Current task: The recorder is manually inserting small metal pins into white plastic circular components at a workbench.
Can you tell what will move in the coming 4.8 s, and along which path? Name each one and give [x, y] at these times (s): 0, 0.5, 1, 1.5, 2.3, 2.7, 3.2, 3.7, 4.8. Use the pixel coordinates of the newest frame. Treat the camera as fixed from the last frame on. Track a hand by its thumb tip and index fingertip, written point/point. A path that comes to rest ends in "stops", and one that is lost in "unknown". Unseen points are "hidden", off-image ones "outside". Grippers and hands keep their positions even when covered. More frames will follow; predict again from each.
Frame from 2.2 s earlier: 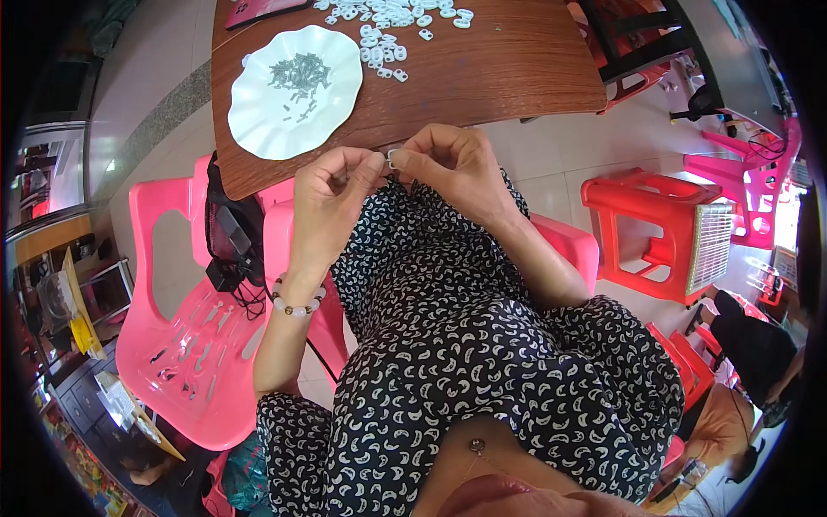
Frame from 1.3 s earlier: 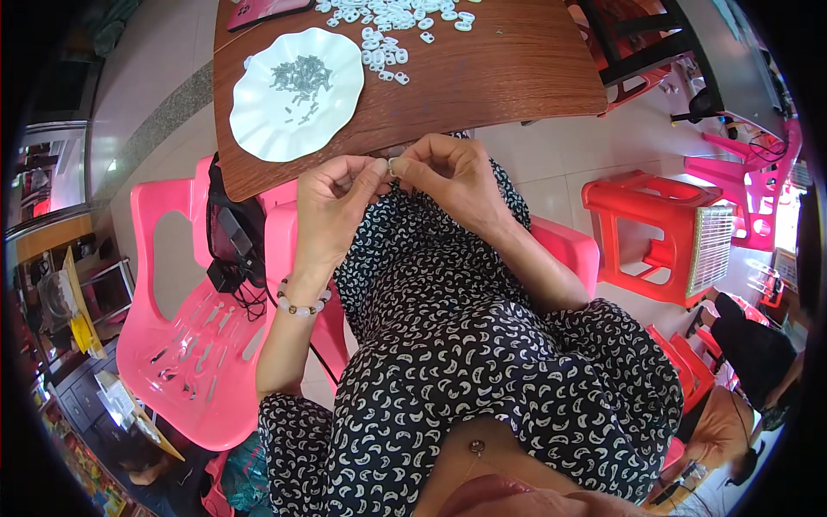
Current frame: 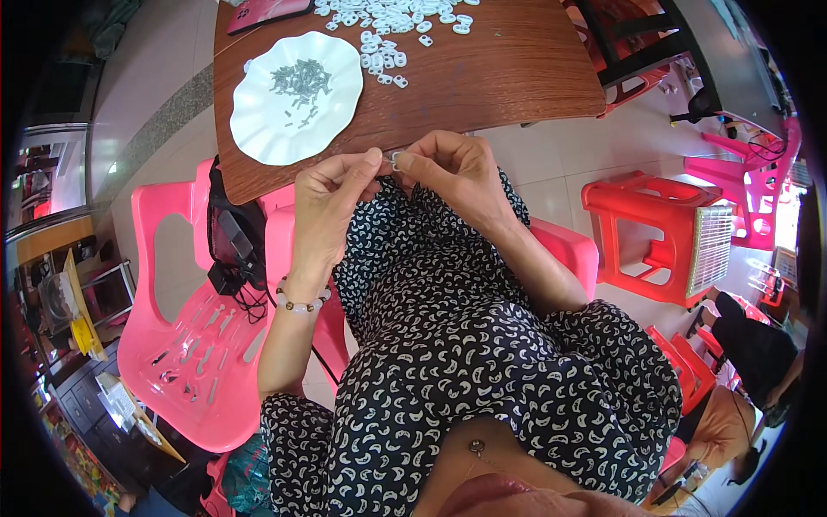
small white plastic insert: [397, 160] [394, 164] [400, 156] [427, 143] [440, 142] [441, 131] [415, 130] [395, 158] [404, 160]
white oval plastic shell: hidden hidden hidden hidden hidden [387, 50] [406, 127] [391, 158] [382, 153]
small metal spring pin: [388, 160] [387, 164] [391, 155] [416, 141] [430, 140] [431, 128] hidden hidden [395, 158]
left hand: [371, 155]/[383, 160] [374, 164]/[384, 165] [359, 150]/[382, 154] [366, 111]/[371, 104] [401, 63]/[390, 55] [390, 55]/[384, 48] [403, 127]/[409, 114] [386, 156]/[392, 151] [369, 152]/[380, 146]
right hand: [404, 160]/[404, 168] [403, 165]/[401, 169] [407, 156]/[408, 164] [433, 142]/[436, 153] [448, 141]/[447, 151] [447, 129]/[447, 140] [427, 124]/[421, 136] [403, 153]/[402, 167] [411, 157]/[418, 171]

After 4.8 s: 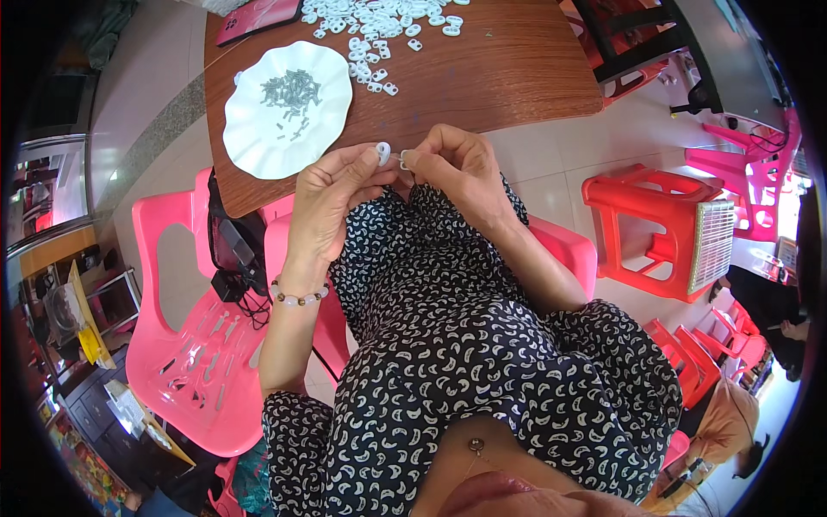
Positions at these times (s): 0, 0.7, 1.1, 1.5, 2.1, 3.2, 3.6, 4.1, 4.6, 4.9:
small white plastic insert: [404, 160] [397, 162] [406, 176] [414, 183] [414, 191] [417, 198] [411, 179] [407, 176] stops
white oval plastic shell: [382, 154] [391, 158] [396, 170] [405, 178] [406, 185] [412, 195] [406, 175] [403, 172] stops
left hand: [369, 154]/[381, 147] [385, 163]/[389, 153] [382, 173]/[395, 165] [386, 180]/[402, 180] [387, 190]/[404, 188] [392, 204]/[406, 193] [382, 179]/[403, 181] [380, 170]/[400, 180] stops
right hand: [411, 158]/[419, 171] [404, 162]/[411, 171] [405, 174]/[389, 149] [416, 187]/[385, 168] [417, 199]/[381, 171] [416, 213]/[380, 197] [418, 179]/[374, 172] [425, 174]/[371, 161] [416, 180]/[374, 155] [411, 174]/[377, 159]

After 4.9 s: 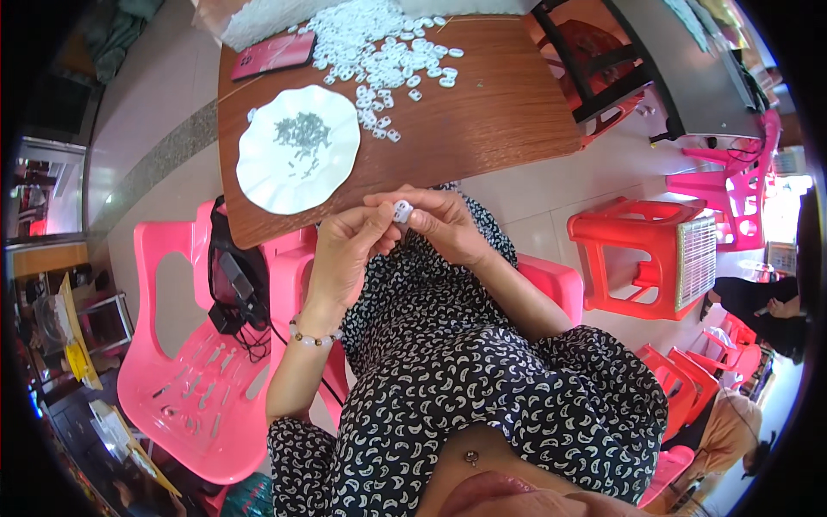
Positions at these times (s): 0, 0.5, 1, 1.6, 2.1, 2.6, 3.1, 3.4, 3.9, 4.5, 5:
small white plastic insert: [404, 213] [449, 42] hidden hidden hidden hidden hidden hidden hidden hidden hidden
white oval plastic shell: [402, 211] [448, 41] hidden hidden hidden hidden hidden hidden hidden hidden hidden
left hand: [383, 208]/[398, 221] [358, 213]/[380, 226] [339, 228]/[357, 236] [363, 223]/[379, 229] [325, 167]/[328, 161] [289, 163]/[289, 150] [289, 182]/[288, 177] [292, 181]/[289, 179] [306, 180]/[303, 180] [288, 160]/[287, 167] [281, 157]/[284, 173]
right hand: [413, 214]/[381, 201] [458, 40]/[439, 40] outside [406, 106]/[399, 97] [409, 117]/[411, 106] [428, 122]/[435, 114] [434, 138]/[442, 128] [430, 151]/[426, 140] [412, 175]/[412, 165] [335, 169]/[329, 163] [306, 170]/[309, 162]

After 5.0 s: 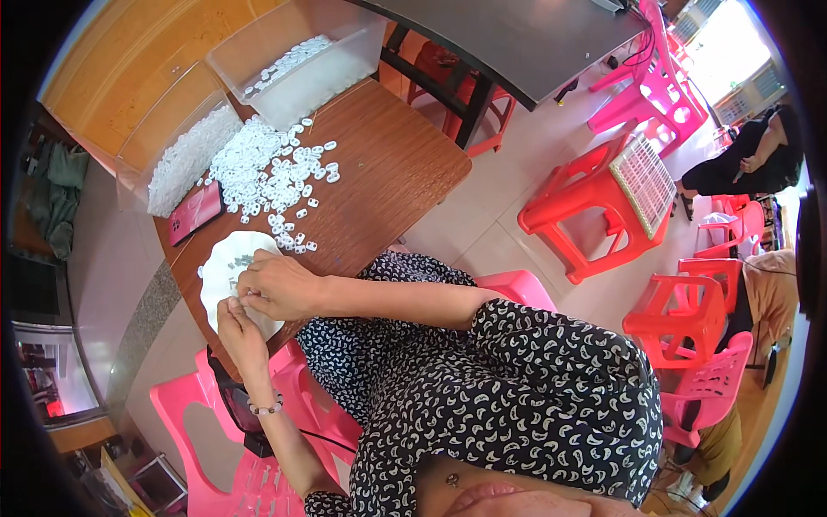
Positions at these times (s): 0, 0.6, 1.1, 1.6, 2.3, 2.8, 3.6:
left hand: [231, 297]/[240, 307] [237, 298]/[243, 304] [237, 311]/[250, 322] [296, 308]/[311, 310] [306, 308]/[315, 305] [314, 308]/[324, 308] [314, 309]/[322, 305]
right hand: [251, 300]/[251, 293] [251, 296]/[256, 292] [256, 310]/[255, 303] [310, 305]/[308, 300] [327, 298]/[326, 292] [332, 287]/[330, 287] [340, 309]/[343, 302]

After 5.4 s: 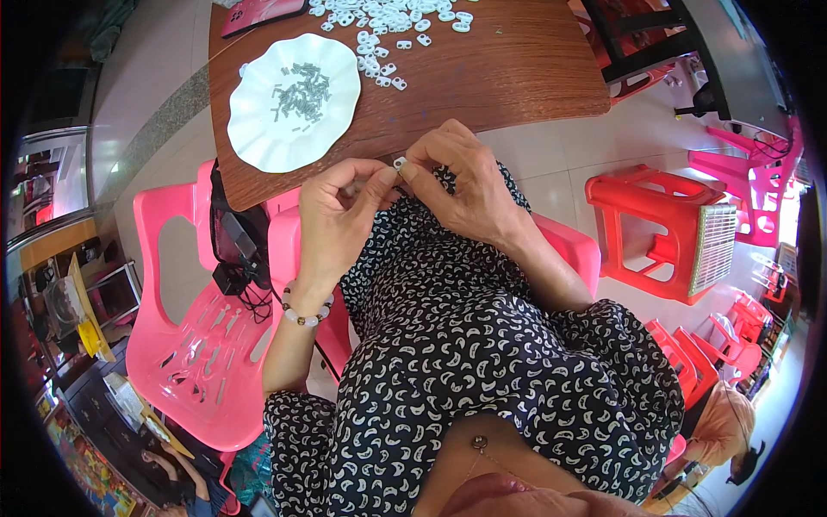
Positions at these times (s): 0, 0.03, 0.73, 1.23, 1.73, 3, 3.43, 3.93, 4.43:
small white plastic insert: [399, 163] [399, 163] [402, 152] [401, 151] [399, 157] [452, 128] [463, 130] [459, 130] [448, 124]
small metal spring pin: hidden hidden hidden [393, 160] hidden hidden hidden hidden [437, 130]
white oval plastic shell: hidden hidden hidden hidden hidden [420, 31] [449, 30] [440, 32] [400, 88]
left hand: [390, 173]/[394, 171] [390, 173]/[394, 171] [386, 161]/[400, 166] [377, 160]/[389, 164] [385, 168]/[393, 166] [424, 35]/[420, 26] [450, 38]/[445, 24] [432, 35]/[432, 26] [395, 88]/[400, 86]
right hand: [413, 173]/[418, 171] [414, 173]/[418, 171] [415, 162]/[417, 162] [413, 161]/[415, 162] [409, 163]/[412, 166] [460, 135]/[466, 137] [471, 137]/[476, 144] [467, 138]/[472, 144] [454, 131]/[455, 142]

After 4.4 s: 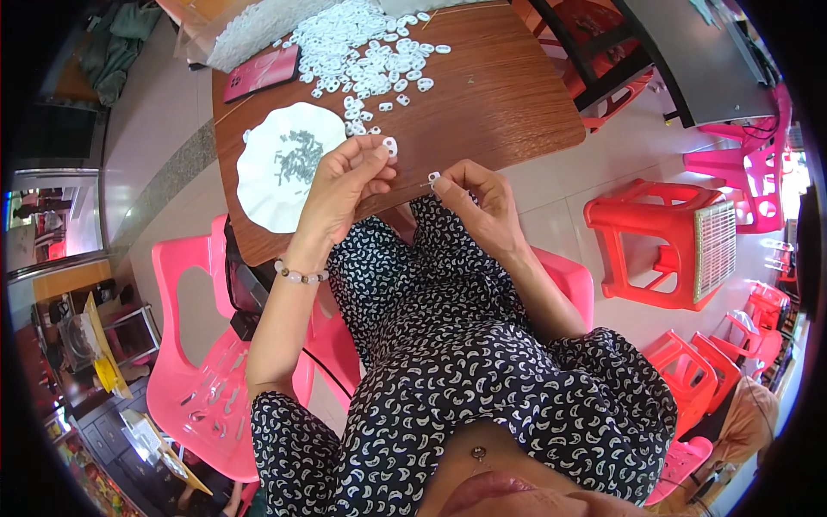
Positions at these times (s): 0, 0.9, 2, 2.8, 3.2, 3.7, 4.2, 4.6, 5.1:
small white plastic insert: [434, 177] [408, 189] [410, 192] [411, 197] [409, 199] [407, 201] [408, 221] [412, 233] [411, 240]
small metal spring pin: [425, 184] [396, 197] [399, 199] [401, 203] [400, 206] [401, 207] hidden hidden hidden
white oval plastic shell: [389, 147] [377, 198] [386, 202] [386, 207] [389, 207] [391, 208] [398, 221] [403, 230] [403, 237]
left hand: [384, 148]/[390, 144] [370, 200]/[380, 188] [381, 207]/[386, 195] [384, 208]/[389, 198] [384, 209]/[391, 199] [389, 213]/[392, 201] [393, 221]/[400, 212] [390, 225]/[402, 226] [388, 234]/[402, 237]
right hand: [439, 183]/[443, 192] [416, 196]/[421, 202] [416, 201]/[421, 201] [419, 203]/[425, 207] [417, 208]/[425, 209] [416, 208]/[424, 212] [405, 237]/[413, 223] [406, 257]/[389, 216] [406, 263]/[389, 225]

